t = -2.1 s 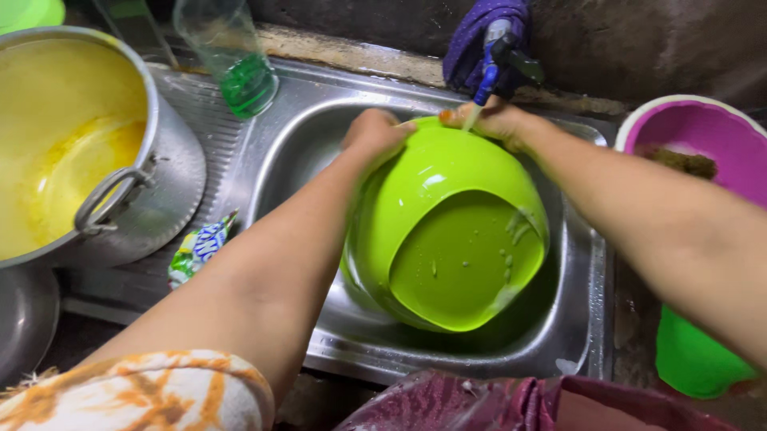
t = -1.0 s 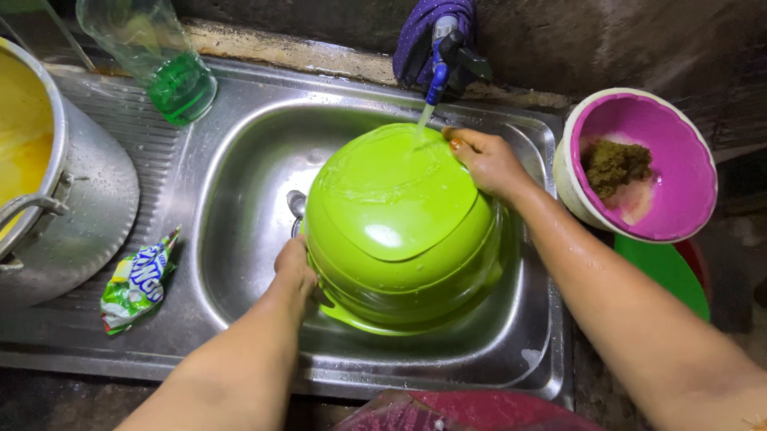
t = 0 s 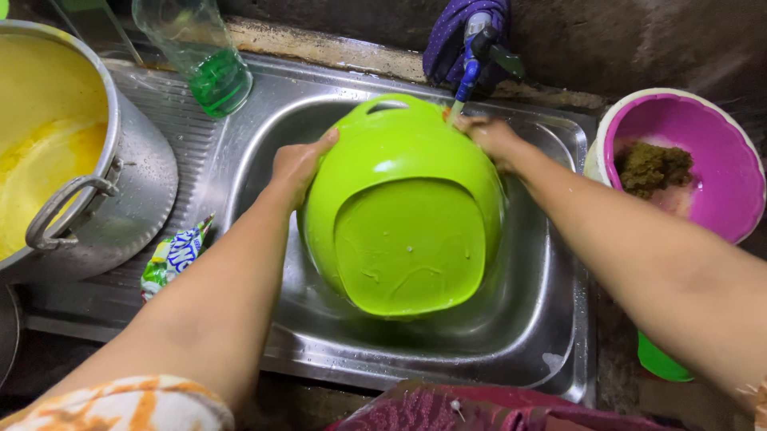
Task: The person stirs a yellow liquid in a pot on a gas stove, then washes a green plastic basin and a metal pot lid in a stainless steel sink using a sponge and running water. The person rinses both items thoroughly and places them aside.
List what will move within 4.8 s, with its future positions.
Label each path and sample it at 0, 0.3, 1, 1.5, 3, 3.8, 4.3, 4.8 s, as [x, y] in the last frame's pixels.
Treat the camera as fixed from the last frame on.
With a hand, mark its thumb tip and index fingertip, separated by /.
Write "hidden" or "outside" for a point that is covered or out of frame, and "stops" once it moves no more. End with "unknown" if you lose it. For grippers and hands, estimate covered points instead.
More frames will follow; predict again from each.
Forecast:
lime green plastic basin: [401, 210] [394, 194] [402, 210] [403, 225] [384, 164] [454, 226] [481, 227] [478, 198]
black faucet handle: [500, 57] [500, 57] [500, 57] [500, 57] [500, 57] [508, 68] [537, 63] [537, 63]
left hand: [327, 137]/[326, 155] [292, 174]/[307, 181] [290, 213]/[325, 214] [294, 191]/[314, 201] [261, 172]/[283, 185] [352, 215]/[356, 206] [359, 211]/[382, 199] [433, 247]/[430, 208]
right hand: [460, 121]/[461, 135] [470, 120]/[471, 124] [505, 189]/[492, 188] [462, 131]/[462, 134] [489, 110]/[475, 124] [489, 77]/[496, 65] [573, 108]/[572, 98] [590, 144]/[584, 123]

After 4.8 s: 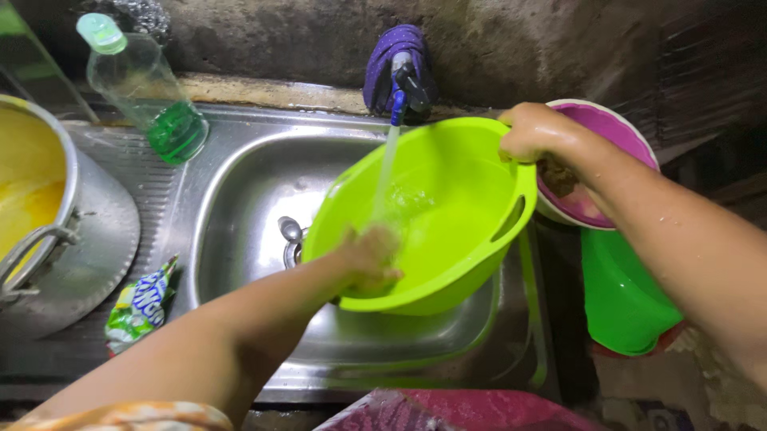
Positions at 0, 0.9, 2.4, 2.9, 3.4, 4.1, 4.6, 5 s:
lime green plastic basin: [422, 218] [368, 235] [340, 250] [370, 261] [423, 249] [367, 269] [359, 259] [321, 248]
black faucet handle: [411, 86] [411, 86] [411, 86] [411, 86] [411, 86] [411, 86] [419, 102] [436, 96]
left hand: [391, 269]/[385, 234] [257, 185]/[257, 160] [262, 215]/[251, 195] [272, 246]/[283, 240] [297, 265]/[314, 257] [299, 197]/[275, 175] [266, 183]/[275, 205] [218, 200]/[234, 214]
right hand: [505, 157]/[498, 141] [434, 191]/[436, 176] [387, 271]/[384, 260] [371, 375]/[374, 363] [379, 314]/[366, 309] [398, 196]/[385, 196] [434, 108]/[433, 96] [451, 105]/[458, 85]

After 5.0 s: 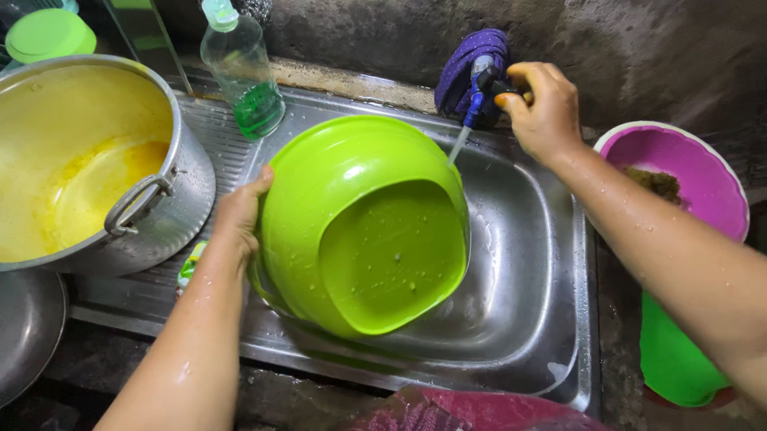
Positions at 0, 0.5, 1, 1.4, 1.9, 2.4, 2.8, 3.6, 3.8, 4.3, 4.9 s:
lime green plastic basin: [360, 225] [409, 225] [458, 216] [435, 234] [403, 242] [357, 215] [374, 226] [698, 187] outside [747, 297] [672, 256]
black faucet handle: [501, 85] [492, 91] [492, 91] [492, 91] [492, 91] [491, 107] [538, 101] stops
left hand: [270, 168]/[281, 184] [310, 223]/[329, 228] [394, 170]/[372, 158] [462, 230]/[456, 185] [301, 180]/[303, 193] [224, 180]/[246, 185] [214, 140]/[232, 150] [607, 51]/[590, 47] [674, 156]/[647, 149] [663, 232]/[639, 227] [632, 240]/[609, 236]
right hand: [508, 97]/[517, 77] [512, 216]/[480, 224] [552, 236]/[524, 227] [533, 233]/[508, 238] [497, 200]/[472, 209] [497, 104]/[493, 96] [517, 142]/[520, 154] [741, 279]/[706, 249] [731, 308]/[705, 294] [749, 325]/[723, 315] [691, 295]/[672, 290]

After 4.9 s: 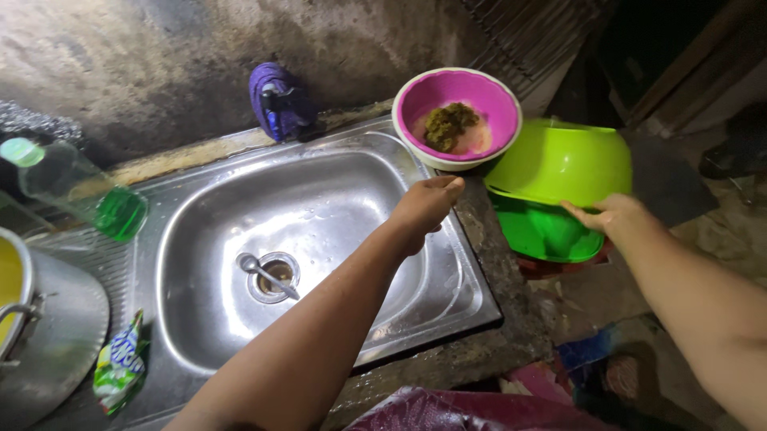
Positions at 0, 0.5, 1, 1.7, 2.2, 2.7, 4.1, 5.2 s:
lime green plastic basin: [561, 165] [570, 203] [569, 214] [579, 182] [606, 133] [419, 156] [189, 295] [183, 306]
olive-brown scrubbing sponge: [449, 125] [449, 125] [449, 125] [449, 125] [449, 125] hidden [307, 159] [195, 216]
left hand: [460, 179]/[457, 181] [441, 200]/[439, 199] [426, 229]/[423, 227] [406, 238]/[406, 236] [389, 230]/[394, 228] [160, 115]/[163, 105] [156, 244]/[170, 263] [146, 247]/[162, 254]
right hand: [595, 193]/[581, 194] [564, 214]/[555, 217] [492, 231]/[491, 220] [601, 197]/[578, 188] [652, 163]/[638, 152] [505, 141]/[491, 135] [312, 149]/[314, 140] [198, 207]/[205, 191]

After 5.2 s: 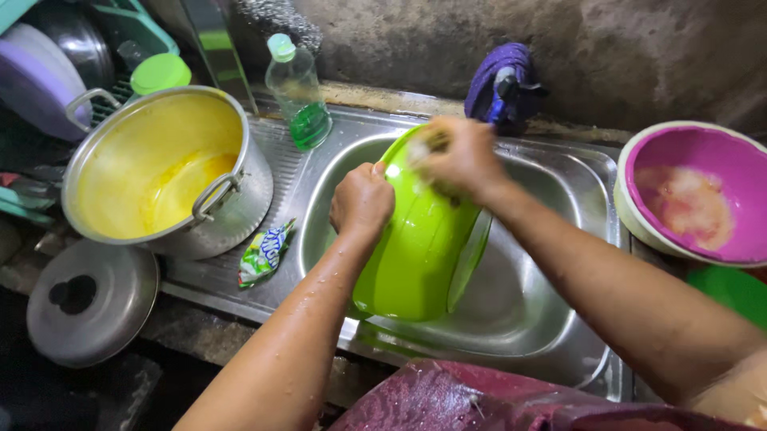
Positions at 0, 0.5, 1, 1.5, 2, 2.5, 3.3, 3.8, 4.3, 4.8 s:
lime green plastic basin: [419, 233] [428, 232] [427, 238] [432, 233] [432, 233] [441, 227] [462, 224] [467, 219] stops
olive-brown scrubbing sponge: [431, 156] [438, 140] [414, 153] [433, 143] [442, 141] [599, 135] [698, 192] stops
black faucet handle: [521, 90] [521, 90] [521, 90] [521, 90] [521, 90] [521, 90] [505, 75] [505, 77] [505, 77] [519, 63]
left hand: [380, 166]/[381, 176] [384, 164]/[384, 180] [390, 167]/[389, 182] [392, 168]/[389, 182] [396, 168]/[395, 183] [391, 164]/[395, 171] [395, 162]/[402, 167] [396, 160]/[400, 173] [398, 162]/[401, 176] [405, 158]/[407, 181]
right hand: [425, 147]/[433, 134] [419, 140]/[424, 125] [425, 134]/[428, 117] [423, 136]/[421, 122] [429, 134]/[433, 120] [596, 131]/[594, 121] [506, 79]/[521, 82] [505, 124]/[514, 122] [452, 156]/[456, 156] [535, 93]/[550, 75]

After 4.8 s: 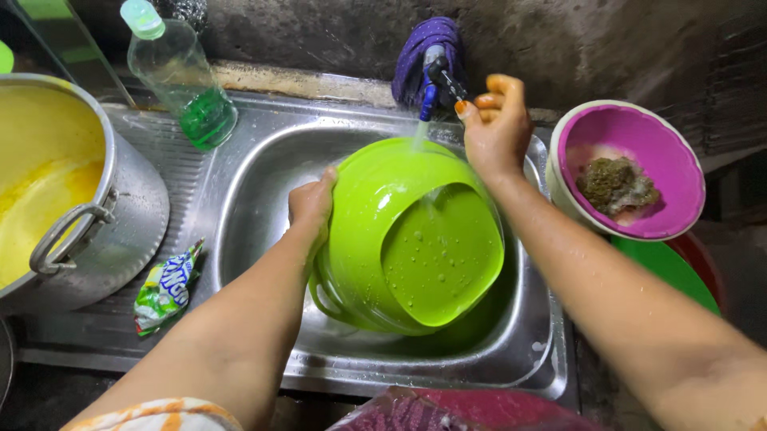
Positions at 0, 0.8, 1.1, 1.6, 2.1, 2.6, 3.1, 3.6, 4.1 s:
lime green plastic basin: [405, 236] [408, 239] [399, 235] [407, 217] [449, 248] [418, 239] [376, 222] [382, 255] [392, 259]
black faucet handle: [448, 81] [454, 82] [443, 111] stops
left hand: [334, 172]/[337, 196] [339, 174]/[340, 196] [328, 172]/[332, 187] [481, 195]/[463, 158] [503, 222]/[482, 178] [431, 174]/[395, 149] [356, 139]/[329, 129] [299, 193]/[298, 209] [291, 268]/[306, 265]
right hand: [463, 111]/[476, 95] [471, 93]/[468, 82] [456, 152]/[460, 148] [503, 188]/[495, 193] [553, 260]/[542, 263] [514, 236]/[505, 241] [447, 150]/[444, 152] [437, 172]/[433, 180] [443, 173]/[440, 178]

